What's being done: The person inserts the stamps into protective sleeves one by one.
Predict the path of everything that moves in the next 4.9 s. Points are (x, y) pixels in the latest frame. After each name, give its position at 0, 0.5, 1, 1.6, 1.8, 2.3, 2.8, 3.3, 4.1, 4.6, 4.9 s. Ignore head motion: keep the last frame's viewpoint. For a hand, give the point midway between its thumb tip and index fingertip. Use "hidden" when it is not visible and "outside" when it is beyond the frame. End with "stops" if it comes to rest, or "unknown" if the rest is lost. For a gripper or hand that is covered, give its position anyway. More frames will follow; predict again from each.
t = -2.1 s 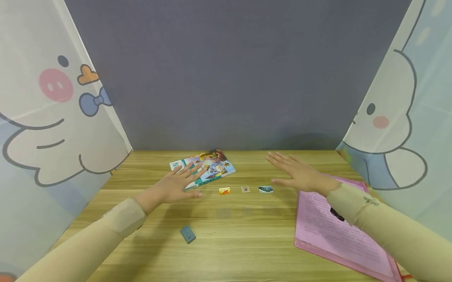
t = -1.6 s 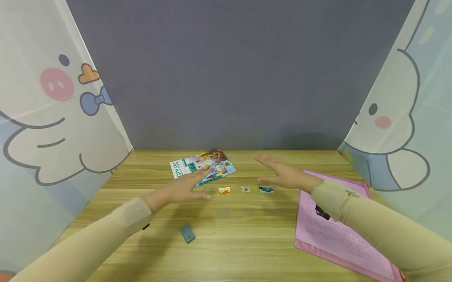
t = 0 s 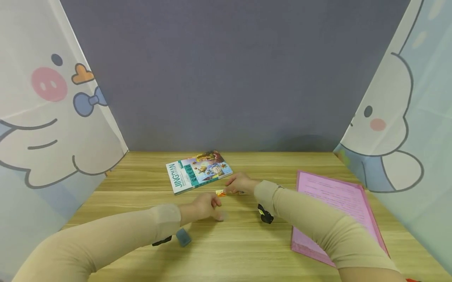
yellow-orange stamp: (221, 193) (221, 192) (222, 192) (228, 180) (234, 174) (245, 157) (244, 153) (234, 152) stops
clear plastic stamp sleeve: (222, 216) (221, 216) (220, 215) (213, 195) (216, 183) (217, 164) (220, 159) (222, 158) (225, 157) stops
left hand: (220, 218) (218, 219) (217, 219) (214, 193) (214, 185) (215, 166) (218, 162) (221, 162) (222, 162) stops
right hand: (223, 192) (222, 195) (224, 195) (229, 182) (234, 175) (248, 159) (246, 155) (237, 153) stops

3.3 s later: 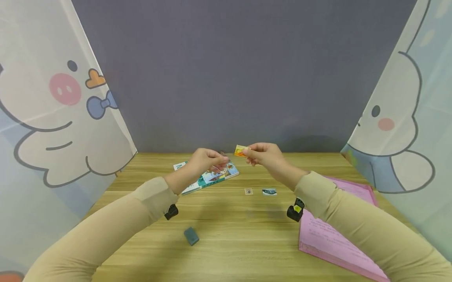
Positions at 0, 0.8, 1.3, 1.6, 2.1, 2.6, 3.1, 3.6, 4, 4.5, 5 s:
yellow-orange stamp: (241, 151) (240, 152) (240, 153) (240, 154) (239, 156) (240, 159) stops
clear plastic stamp sleeve: (229, 158) (232, 157) (233, 158) (234, 157) (234, 157) (235, 159) (236, 162) stops
right hand: (243, 152) (241, 154) (242, 154) (242, 156) (241, 159) (241, 162) stops

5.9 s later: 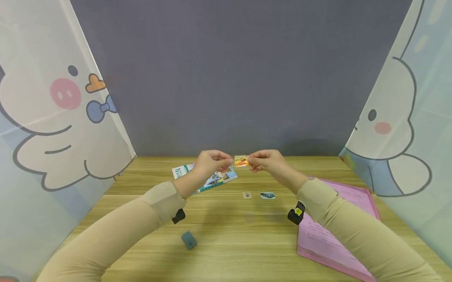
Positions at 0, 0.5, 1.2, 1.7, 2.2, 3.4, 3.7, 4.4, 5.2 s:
yellow-orange stamp: (242, 161) (242, 160) (241, 161) (242, 162) (239, 163) (235, 163) (232, 166) (224, 182) (221, 200)
clear plastic stamp sleeve: (239, 161) (240, 160) (240, 161) (241, 162) (238, 163) (235, 163) (232, 166) (224, 182) (221, 200)
left hand: (233, 161) (235, 160) (234, 160) (234, 161) (233, 162) (228, 162) (225, 167) (217, 185) (214, 204)
right hand: (247, 161) (248, 160) (246, 161) (246, 163) (244, 164) (240, 163) (236, 167) (229, 185) (225, 204)

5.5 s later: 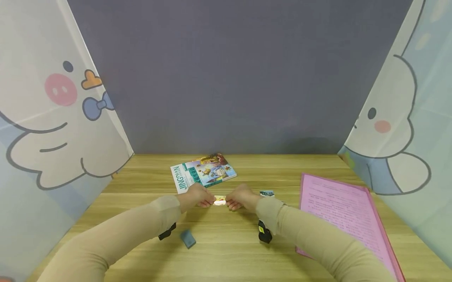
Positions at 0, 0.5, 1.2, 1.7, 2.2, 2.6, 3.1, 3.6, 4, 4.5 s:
left hand: (214, 204) (213, 204) (214, 203) (213, 203) (220, 196) (235, 198) (254, 212) (255, 222) (255, 226) (256, 227)
right hand: (224, 205) (225, 205) (224, 204) (225, 203) (234, 189) (241, 185) (249, 191) (248, 196) stops

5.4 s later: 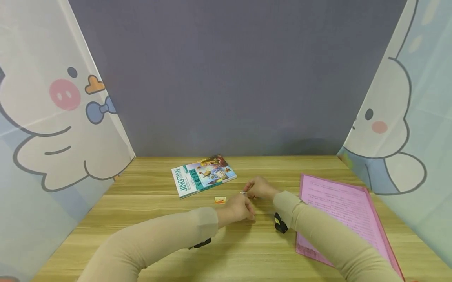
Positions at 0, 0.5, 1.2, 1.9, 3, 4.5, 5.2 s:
small beige stamp: (244, 193) (246, 183) (245, 169) (242, 160) (241, 161) (243, 167) (244, 168)
clear plastic stamp sleeve: (252, 220) (249, 203) (233, 170) (235, 164) stops
left hand: (254, 223) (251, 204) (233, 170) (233, 165) (235, 164) (239, 168) (238, 169)
right hand: (246, 197) (247, 187) (246, 170) (244, 161) (242, 163) (241, 167) (242, 168)

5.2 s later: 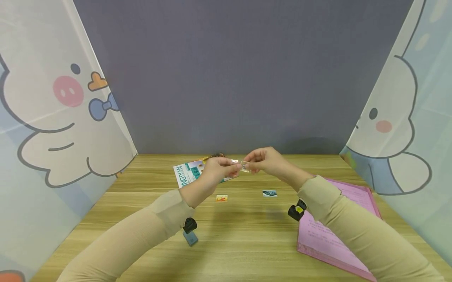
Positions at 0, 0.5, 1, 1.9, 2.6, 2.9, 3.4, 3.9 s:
small beige stamp: (246, 167) (246, 166) (245, 160) (245, 160) (248, 157) (247, 157) stops
clear plastic stamp sleeve: (239, 164) (241, 165) (242, 162) stops
right hand: (244, 167) (244, 165) (248, 161) (249, 159) (252, 157) (251, 157) (251, 160) (250, 162)

